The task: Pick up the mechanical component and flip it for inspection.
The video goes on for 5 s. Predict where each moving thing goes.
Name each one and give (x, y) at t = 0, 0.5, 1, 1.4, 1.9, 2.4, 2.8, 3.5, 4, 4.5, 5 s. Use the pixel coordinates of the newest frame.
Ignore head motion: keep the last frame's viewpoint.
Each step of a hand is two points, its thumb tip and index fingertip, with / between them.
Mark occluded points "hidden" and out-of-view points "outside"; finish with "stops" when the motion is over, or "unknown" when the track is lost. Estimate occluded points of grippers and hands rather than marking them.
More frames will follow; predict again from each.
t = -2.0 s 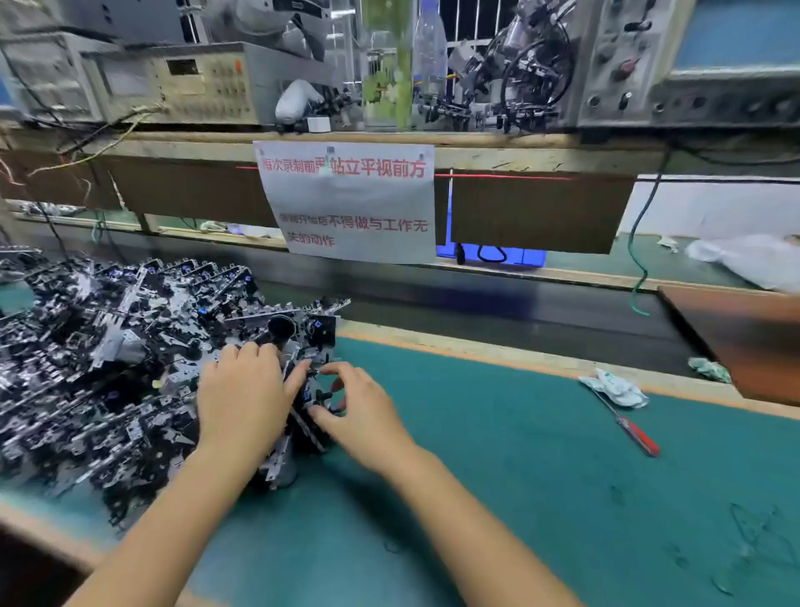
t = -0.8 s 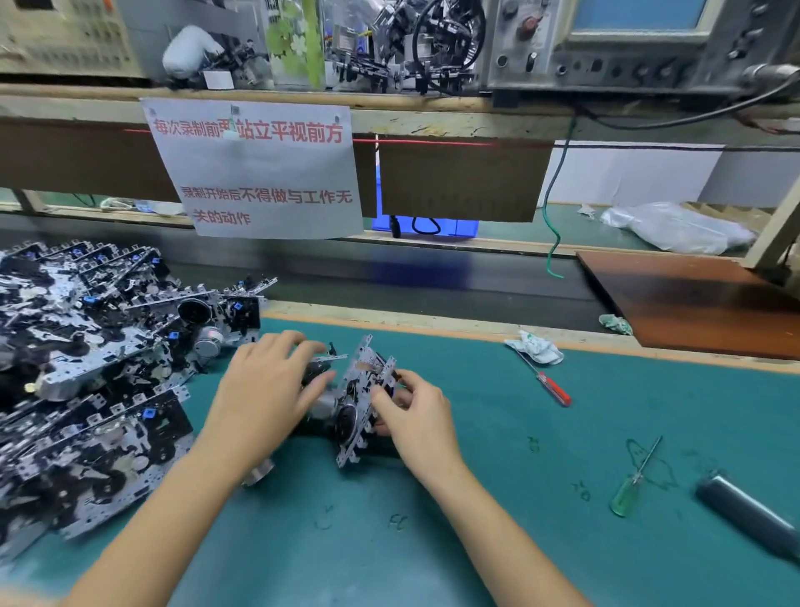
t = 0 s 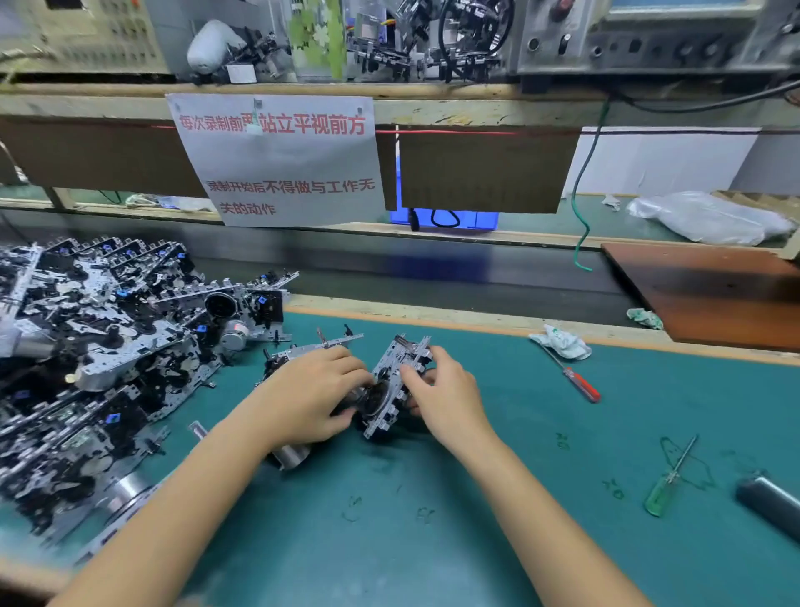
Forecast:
metal cassette mechanism with motor: (394, 386) (391, 380) (500, 414) (557, 489) (560, 490) (563, 491) (572, 493) (556, 492) (580, 450) (524, 422) (523, 447)
metal cassette mechanism with motor: (288, 444) (286, 428) (307, 413) stops
metal cassette mechanism with motor: (306, 358) (290, 355) (292, 375) stops
green-handled screwdriver: (671, 477) (671, 477) (671, 477) (671, 477) (671, 477) (671, 477) (671, 477) (671, 477) (671, 477) (671, 444) (621, 436)
left hand: (353, 406)/(371, 380) (366, 387)/(381, 361) (453, 395)/(478, 382) (542, 492)/(558, 405) (527, 541)/(528, 417) (553, 558)/(546, 417) (557, 579)/(542, 414) (544, 559)/(534, 420) (552, 451)/(561, 445) (512, 383)/(553, 394) (486, 379)/(559, 428)
right hand: (401, 363)/(408, 363) (400, 354)/(415, 336) (523, 428)/(528, 403) (604, 512)/(609, 515) (624, 498)/(617, 504) (625, 494)/(615, 501) (672, 478)/(669, 474) (569, 561)/(555, 410) (595, 515)/(557, 467) (637, 406)/(652, 430) (617, 426)/(594, 425)

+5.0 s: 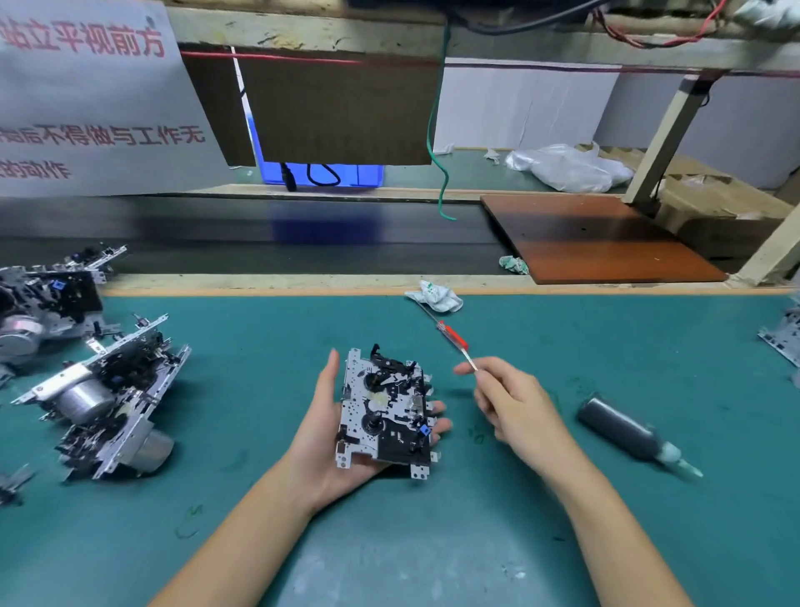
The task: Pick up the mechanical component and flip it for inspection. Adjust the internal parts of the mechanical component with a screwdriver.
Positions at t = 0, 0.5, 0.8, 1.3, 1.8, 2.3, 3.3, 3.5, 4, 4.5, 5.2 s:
green-handled screwdriver: (485, 382) (482, 458) (481, 458) (481, 463) (489, 462) (496, 458) (508, 431) stops
dark oil bottle with green nozzle: (629, 433) (629, 433) (629, 433) (629, 433) (629, 433) (629, 433) (585, 394) (538, 331) (508, 363) (501, 364) (544, 343)
left hand: (342, 347)/(423, 385) (358, 355)/(423, 389) (357, 356)/(422, 387) (360, 356)/(421, 387) (367, 356)/(425, 388) (348, 349)/(424, 385) (369, 368)/(433, 399) (369, 369)/(434, 399) (369, 369)/(434, 398) (369, 368)/(432, 395) (369, 367)/(434, 403)
right hand: (476, 374)/(456, 376) (422, 418)/(442, 459) (428, 414)/(452, 457) (424, 417)/(457, 465) (420, 416)/(480, 452) (443, 390)/(471, 452) (563, 397)/(573, 371) (544, 313)/(530, 309) (504, 340)/(495, 343) (498, 342)/(490, 343) (548, 328)/(540, 309)

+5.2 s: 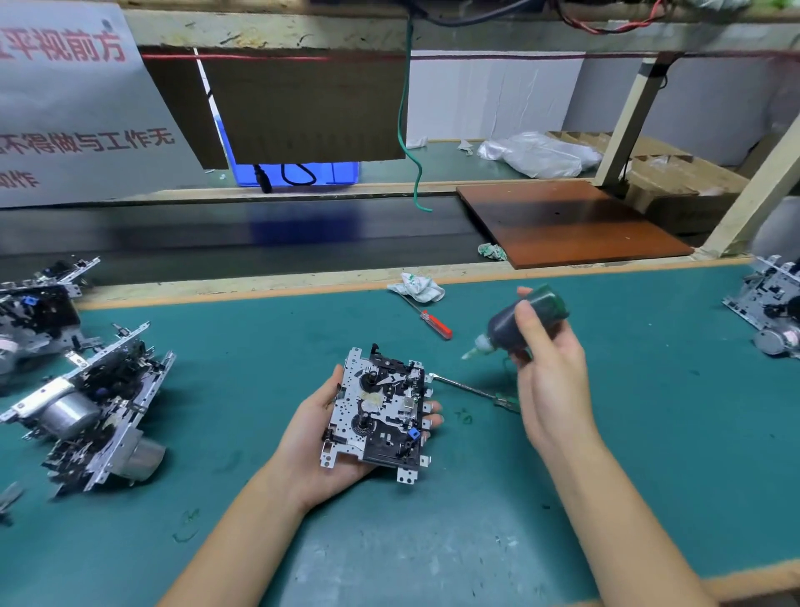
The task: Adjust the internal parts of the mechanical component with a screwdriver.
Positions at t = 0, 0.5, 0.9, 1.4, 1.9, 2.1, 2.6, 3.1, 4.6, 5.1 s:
metal cassette mechanism with motor: (378, 413) (389, 433) (403, 468) (391, 444) (397, 422) (396, 421) (398, 425) (402, 429) stops
dark oil bottle with green nozzle: (521, 323) (534, 363) stops
left hand: (355, 360)/(421, 389) (367, 369)/(413, 393) (412, 387)/(430, 434) (404, 546)/(326, 509) (404, 490)/(339, 489) (396, 472)/(330, 493) (395, 473)/(328, 493) (393, 511)/(328, 493) (415, 517)/(338, 505) (407, 500)/(361, 493)
right hand: (524, 308)/(516, 291) (512, 372)/(529, 340) (469, 476)/(445, 427) (431, 474)/(460, 456) (428, 461)/(473, 445) (427, 462)/(471, 452) (426, 483)/(470, 459) (428, 472)/(479, 460) (433, 478)/(479, 458) (436, 464)/(487, 461)

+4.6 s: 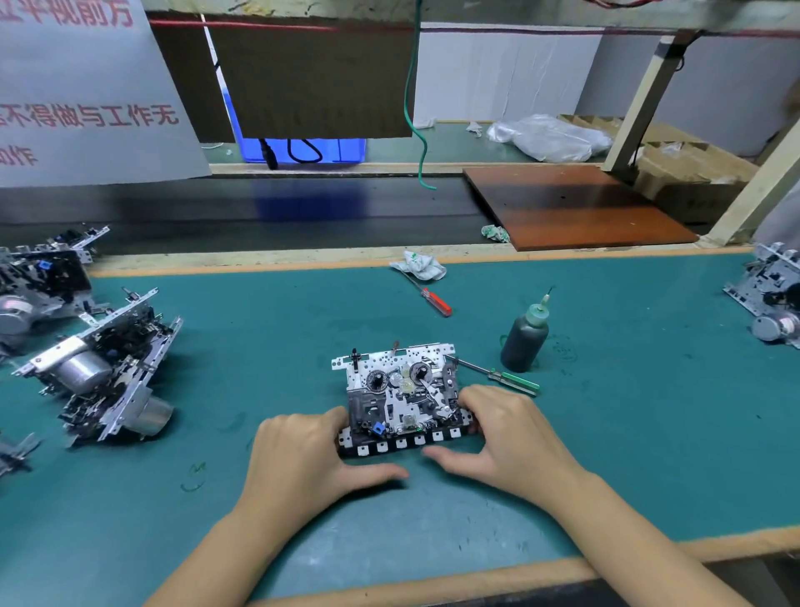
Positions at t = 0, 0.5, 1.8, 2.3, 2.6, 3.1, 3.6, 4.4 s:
metal cassette mechanism with motor: (401, 398) (400, 400) (416, 401) (416, 402) (415, 401) (416, 399) (418, 398) (408, 400)
left hand: (407, 475)/(335, 464) (399, 457)/(357, 453) (408, 371)/(427, 365) (408, 372)/(429, 348) (409, 371)/(432, 364) (411, 368)/(429, 344) (419, 367)/(433, 344) (408, 375)/(397, 374)
right hand: (426, 443)/(471, 426) (429, 428)/(478, 427) (409, 408)/(414, 379) (408, 413)/(412, 373) (441, 418)/(453, 409) (420, 405)/(418, 371) (424, 413)/(436, 392) (424, 372)/(457, 369)

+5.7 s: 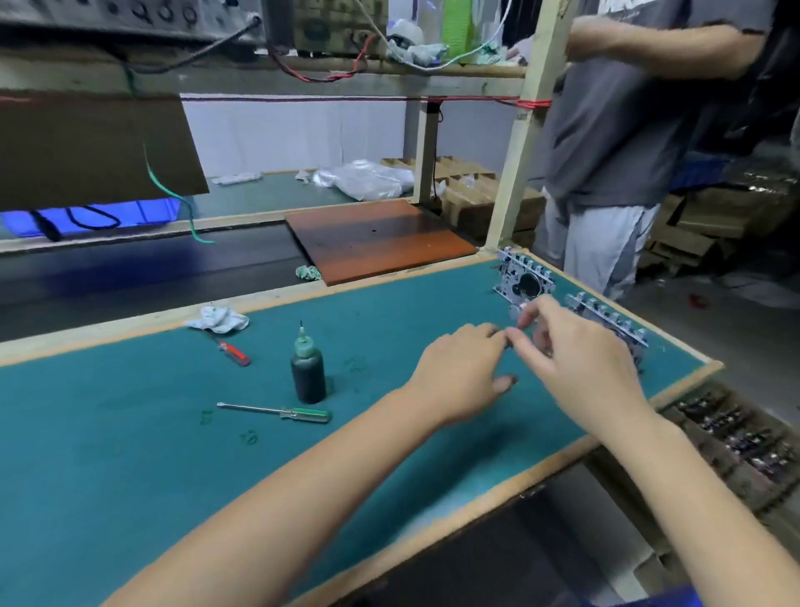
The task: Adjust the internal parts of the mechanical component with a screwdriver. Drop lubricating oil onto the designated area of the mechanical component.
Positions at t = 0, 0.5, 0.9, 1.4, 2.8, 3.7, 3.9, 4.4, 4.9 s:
metal cassette mechanism with motor: outside outside outside outside (143, 439) (133, 447) stops
dark oil bottle with green nozzle: (308, 370) (308, 370) (308, 370) (308, 370) (308, 370) (308, 370) (308, 370) (249, 364) (209, 373)
left hand: (516, 371)/(510, 334) outside outside outside (74, 493)/(107, 474) (153, 511)/(126, 399) (156, 512)/(127, 396) (158, 511)/(123, 394) (149, 510)/(126, 398)
right hand: (508, 330)/(523, 329) outside outside outside (236, 442)/(207, 402) (235, 372)/(239, 359) (283, 356)/(322, 326) (244, 357)/(248, 333) (200, 365)/(225, 358)

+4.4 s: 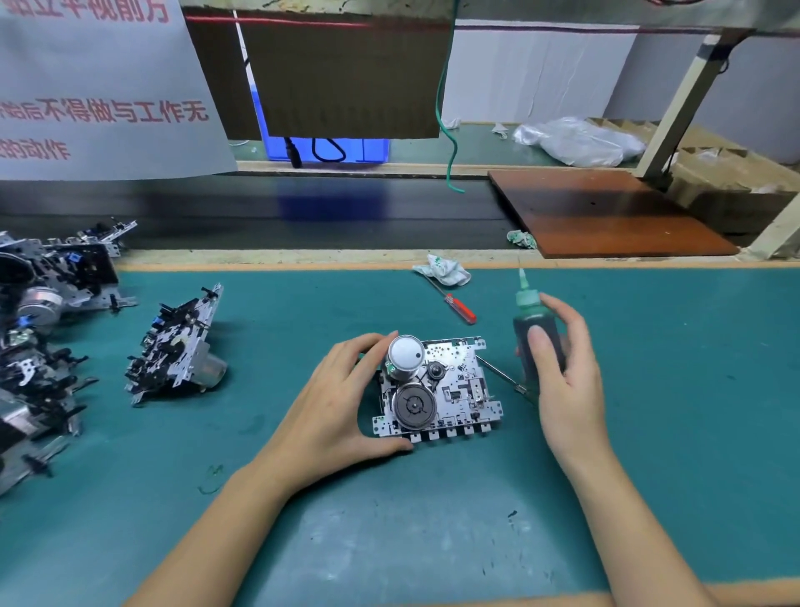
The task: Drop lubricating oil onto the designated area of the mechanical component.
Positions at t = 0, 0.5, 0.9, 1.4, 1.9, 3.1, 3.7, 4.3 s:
metal cassette mechanism with motor: (438, 388) (431, 386) (427, 390) (426, 390) (426, 390) (433, 389) (455, 423) (415, 357)
dark oil bottle with green nozzle: (536, 335) (503, 335) (514, 368) (456, 377) (454, 378) (527, 347) (539, 319) (582, 318)
left hand: (416, 445)/(401, 329) (413, 443)/(395, 332) (417, 448)/(398, 328) (419, 458)/(396, 329) (419, 456)/(396, 330) (417, 452)/(400, 339) (429, 477)/(424, 359) (393, 335)/(414, 333)
right hand: (524, 325)/(540, 302) (497, 325)/(509, 322) (500, 353)/(488, 352) (443, 364)/(436, 372) (439, 369)/(436, 367) (505, 325)/(519, 327) (540, 291)/(536, 316) (610, 280)/(564, 297)

